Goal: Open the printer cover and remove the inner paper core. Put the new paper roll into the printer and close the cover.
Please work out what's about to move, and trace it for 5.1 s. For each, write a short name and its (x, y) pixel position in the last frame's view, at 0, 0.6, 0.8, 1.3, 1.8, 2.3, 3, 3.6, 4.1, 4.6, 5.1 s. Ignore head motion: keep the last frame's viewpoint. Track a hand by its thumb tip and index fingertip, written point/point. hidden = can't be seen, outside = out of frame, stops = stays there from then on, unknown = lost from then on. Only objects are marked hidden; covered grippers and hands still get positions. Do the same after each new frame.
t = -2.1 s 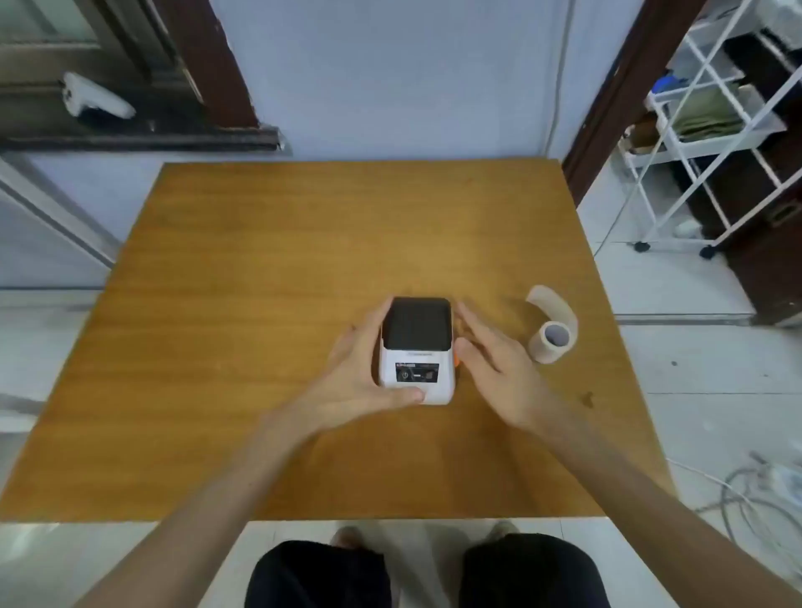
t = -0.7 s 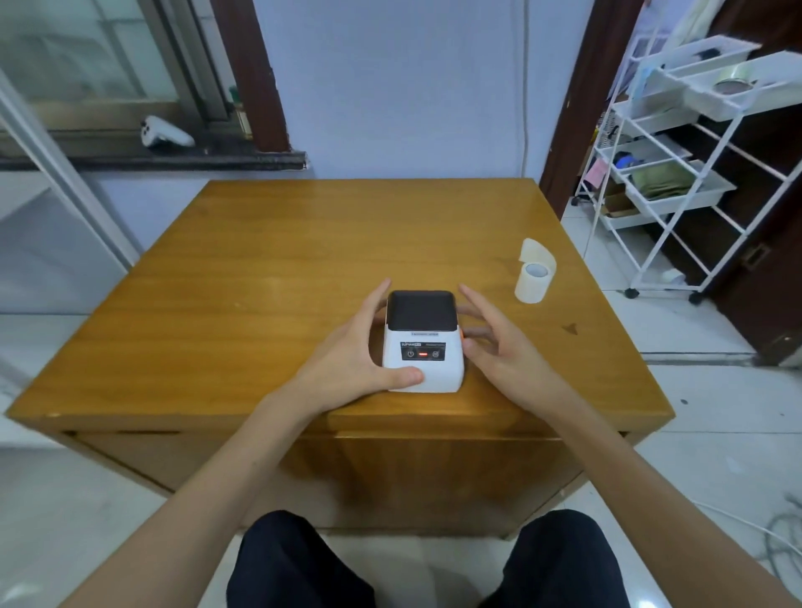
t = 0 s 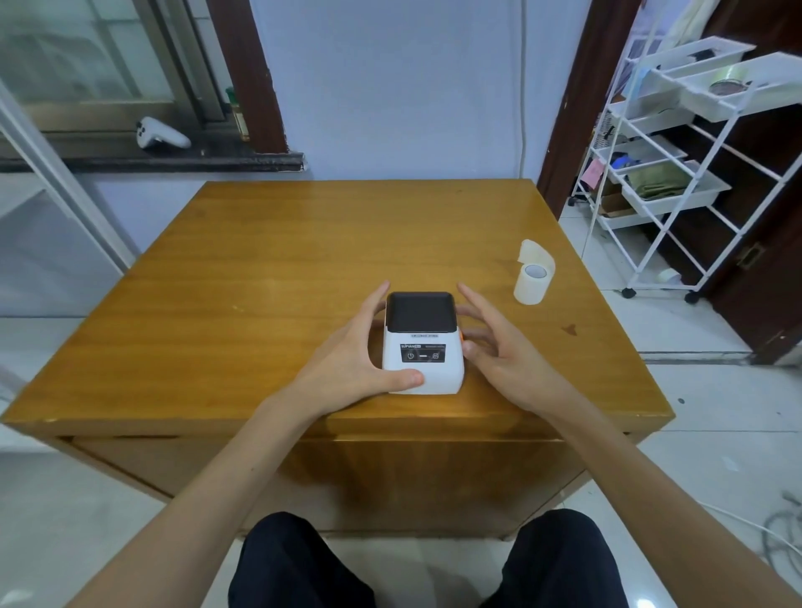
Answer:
black printer cover: (420, 312) (420, 312) (420, 304) (424, 308) (423, 272) stops
thin white paper core: hidden hidden hidden hidden (419, 326) (419, 326) (411, 323) (548, 313) (557, 317) stops
right hand: (459, 341)/(458, 281) (461, 343)/(458, 280) (463, 345)/(451, 286) (460, 314)/(446, 284) (459, 255)/(442, 271) (440, 287)/(436, 298) (417, 323)/(410, 326) (549, 310)/(545, 299) (545, 266)/(556, 284) (521, 266)/(514, 266) (516, 276)/(513, 279)

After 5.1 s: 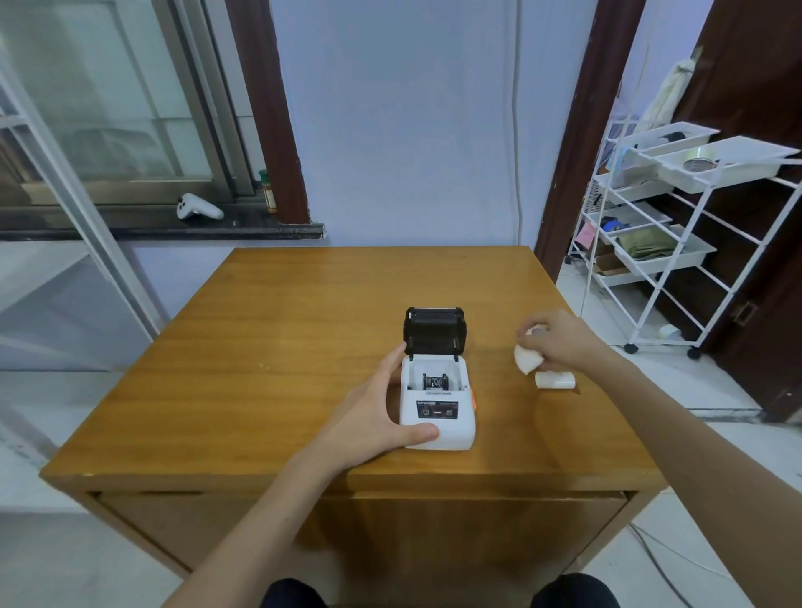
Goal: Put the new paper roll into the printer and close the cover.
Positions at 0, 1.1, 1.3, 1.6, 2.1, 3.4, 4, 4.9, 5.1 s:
white paper roll with loose end: (530, 352) (435, 372) (436, 371) (439, 370) (447, 361) (436, 373) (434, 380) stops
left hand: (444, 432)/(411, 336) (439, 431)/(418, 349) (438, 432)/(419, 354) (439, 430)/(419, 360) (441, 430)/(430, 376) (440, 431)/(422, 373) (437, 431)/(418, 380) (437, 430)/(431, 370) (438, 431)/(432, 371)
right hand: (520, 338)/(517, 340) (439, 371)/(431, 349) (441, 375)/(434, 356) (445, 371)/(437, 351) (453, 354)/(447, 342) (441, 368)/(434, 361) (438, 379)/(439, 374) (470, 336)/(457, 343) (465, 301)/(463, 286)

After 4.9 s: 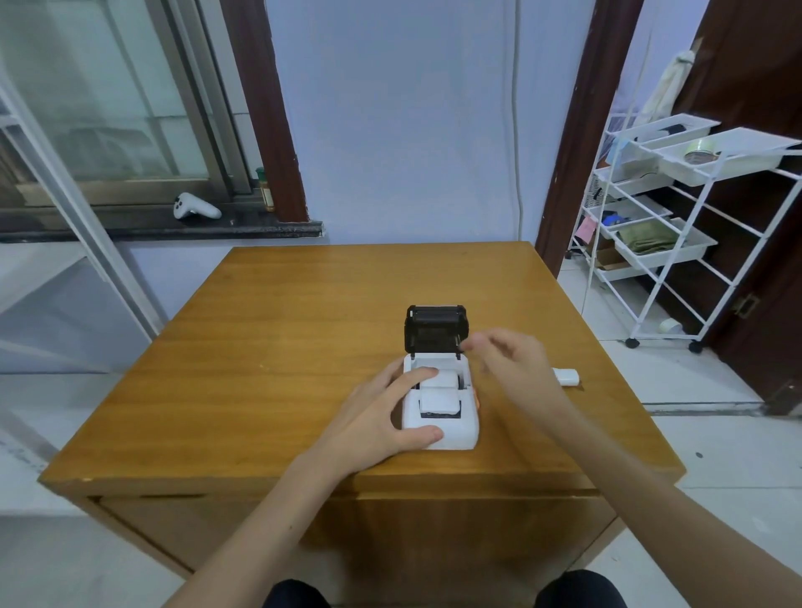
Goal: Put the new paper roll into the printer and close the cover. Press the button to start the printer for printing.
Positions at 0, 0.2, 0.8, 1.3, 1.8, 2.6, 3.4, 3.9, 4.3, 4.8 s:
black printer cover: (436, 328) (436, 328) (435, 350) (437, 368) (438, 369) (436, 362) stops
left hand: (441, 430)/(433, 368) (442, 431)/(434, 369) (441, 433)/(436, 369) (442, 435)/(430, 364) (447, 450)/(428, 369) (447, 439)/(413, 347) (452, 437)/(411, 343) (451, 436)/(411, 342) stops
right hand: (473, 334)/(460, 342) (467, 299)/(465, 283) (452, 350)/(438, 340) (455, 367)/(447, 343) (454, 371)/(447, 345) (450, 397)/(457, 340) (466, 371)/(459, 341) stops

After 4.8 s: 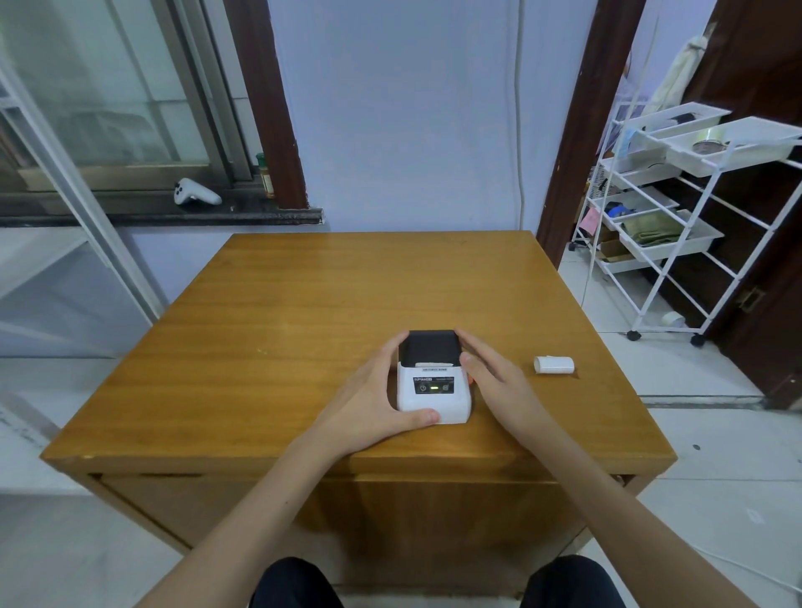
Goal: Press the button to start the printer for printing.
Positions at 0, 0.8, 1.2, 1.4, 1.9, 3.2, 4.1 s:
right hand: (465, 355)/(455, 327) (441, 378)/(451, 328) (442, 376)/(449, 328) (463, 355)/(453, 328) stops

